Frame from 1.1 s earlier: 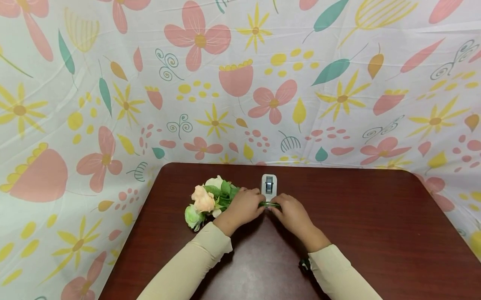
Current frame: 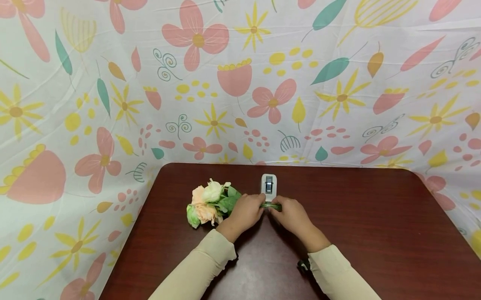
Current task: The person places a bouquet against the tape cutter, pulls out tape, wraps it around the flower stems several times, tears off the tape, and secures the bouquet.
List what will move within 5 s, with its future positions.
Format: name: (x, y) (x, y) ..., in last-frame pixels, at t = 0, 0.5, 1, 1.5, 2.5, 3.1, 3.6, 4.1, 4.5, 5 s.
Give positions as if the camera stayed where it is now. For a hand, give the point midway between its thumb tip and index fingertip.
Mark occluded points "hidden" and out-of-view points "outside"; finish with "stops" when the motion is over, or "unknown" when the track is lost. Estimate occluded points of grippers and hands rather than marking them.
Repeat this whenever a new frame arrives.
bouquet of pastel roses: (223, 203) (223, 206) (222, 209) (222, 212) (222, 211) (222, 208) (223, 206) (222, 202) stops
left hand: (271, 207) (271, 210) (271, 214) (272, 217) (273, 216) (273, 214) (273, 212) (273, 212) (273, 212) (271, 206)
right hand: (278, 207) (279, 210) (279, 215) (280, 221) (277, 217) (278, 215) (278, 213) stops

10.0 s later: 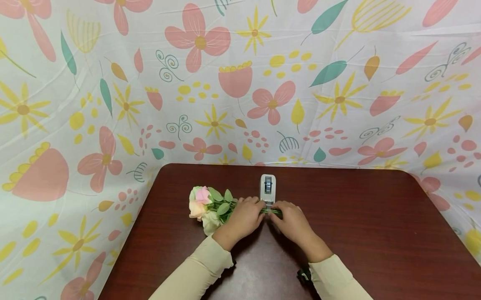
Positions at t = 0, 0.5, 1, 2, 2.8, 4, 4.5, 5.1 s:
bouquet of pastel roses: (222, 208) (222, 206) (221, 203) (220, 197) (222, 203) stops

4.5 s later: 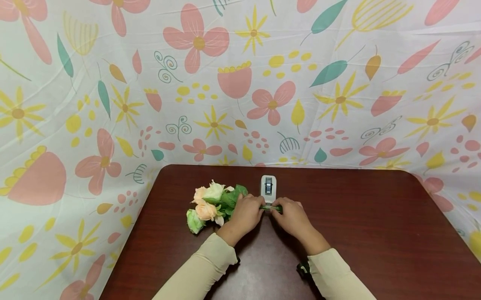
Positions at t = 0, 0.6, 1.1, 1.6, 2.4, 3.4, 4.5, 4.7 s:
right hand: (279, 208) (281, 212) (281, 219) (279, 218) (280, 217) (278, 214) stops

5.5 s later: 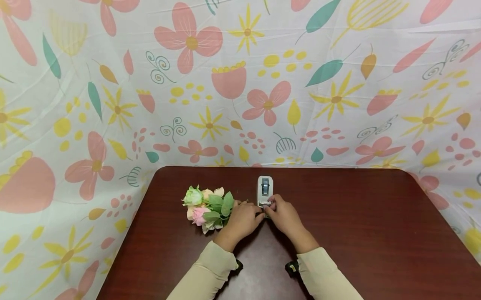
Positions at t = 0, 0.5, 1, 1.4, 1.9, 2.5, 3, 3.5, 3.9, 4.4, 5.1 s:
right hand: (274, 204) (274, 204) (274, 204) (274, 204) (274, 204) (274, 204) (274, 205) (274, 205) (274, 205) (275, 201) (273, 221)

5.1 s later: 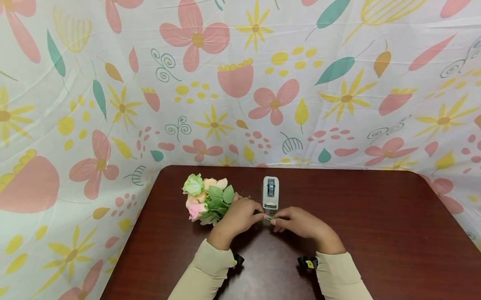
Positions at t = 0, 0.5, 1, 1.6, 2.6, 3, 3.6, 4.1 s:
bouquet of pastel roses: (219, 201) (216, 194) (225, 166) (223, 159) (222, 155) (224, 154) stops
left hand: (273, 217) (271, 205) (276, 203) (273, 194) (268, 192) (270, 193) stops
right hand: (279, 223) (280, 215) (280, 202) (274, 197) (271, 200) (274, 205) (272, 201) (272, 200)

